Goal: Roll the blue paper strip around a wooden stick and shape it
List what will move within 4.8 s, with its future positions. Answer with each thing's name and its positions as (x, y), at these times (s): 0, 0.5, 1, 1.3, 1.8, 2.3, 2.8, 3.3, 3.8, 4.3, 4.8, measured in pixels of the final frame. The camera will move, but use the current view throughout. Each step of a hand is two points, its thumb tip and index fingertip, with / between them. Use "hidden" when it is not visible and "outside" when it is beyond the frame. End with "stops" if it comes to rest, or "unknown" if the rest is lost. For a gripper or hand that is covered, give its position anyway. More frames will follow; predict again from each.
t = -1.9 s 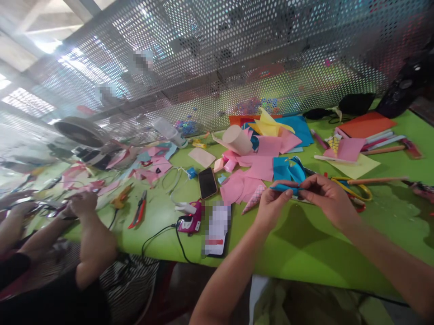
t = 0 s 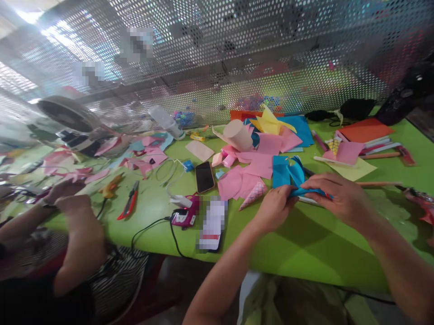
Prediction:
rolled blue paper strip: (305, 191) (306, 194) (304, 192) (306, 202) (304, 193) (303, 192) (306, 191) (303, 190) stops
left hand: (298, 197)/(297, 195) (296, 197)/(296, 195) (302, 201)/(302, 205) (305, 211)/(307, 219) (303, 201)/(296, 206) (299, 199)/(295, 205) (300, 199)/(296, 201) (294, 190)/(297, 188) (291, 186)/(295, 188) (299, 193)/(295, 185) (298, 194)/(295, 185)
right hand: (306, 193)/(301, 191) (302, 194)/(304, 196) (311, 191)/(301, 187) (308, 202)/(301, 200) (304, 191)/(304, 191) (303, 193)/(300, 186) (299, 194)/(298, 192) (304, 189)/(301, 189) (307, 192)/(303, 191) stops

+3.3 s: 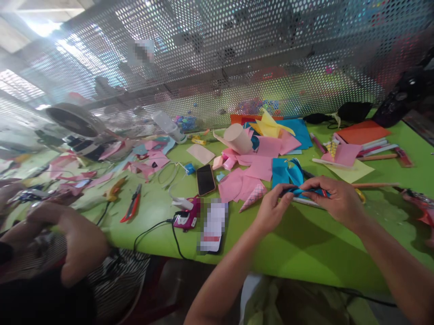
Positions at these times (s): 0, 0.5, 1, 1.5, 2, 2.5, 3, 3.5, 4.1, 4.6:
rolled blue paper strip: (302, 191) (300, 192) (300, 190) (300, 190) (301, 190) (304, 192) (303, 191) (308, 186) (309, 192) (313, 195)
pink patterned paper cone: (254, 196) (254, 196) (254, 196) (254, 196) (254, 196) (254, 196) (254, 196) (259, 191) (286, 196) (295, 200)
left hand: (293, 192)/(296, 190) (289, 188)/(294, 190) (297, 195)/(293, 186) (297, 195)/(294, 187) (296, 194)/(294, 188) (299, 196)/(301, 189) (300, 199)/(301, 187) (262, 200)/(255, 189) (295, 206)/(288, 191) (308, 208)/(299, 196)
right hand: (302, 191)/(299, 190) (305, 193)/(301, 192) (306, 189)/(304, 187) (307, 191)/(304, 189) (305, 190)/(305, 188) (305, 190)/(307, 188) (304, 193)/(305, 189) (310, 188)/(311, 182) (309, 192)/(309, 188) (304, 198)/(304, 198)

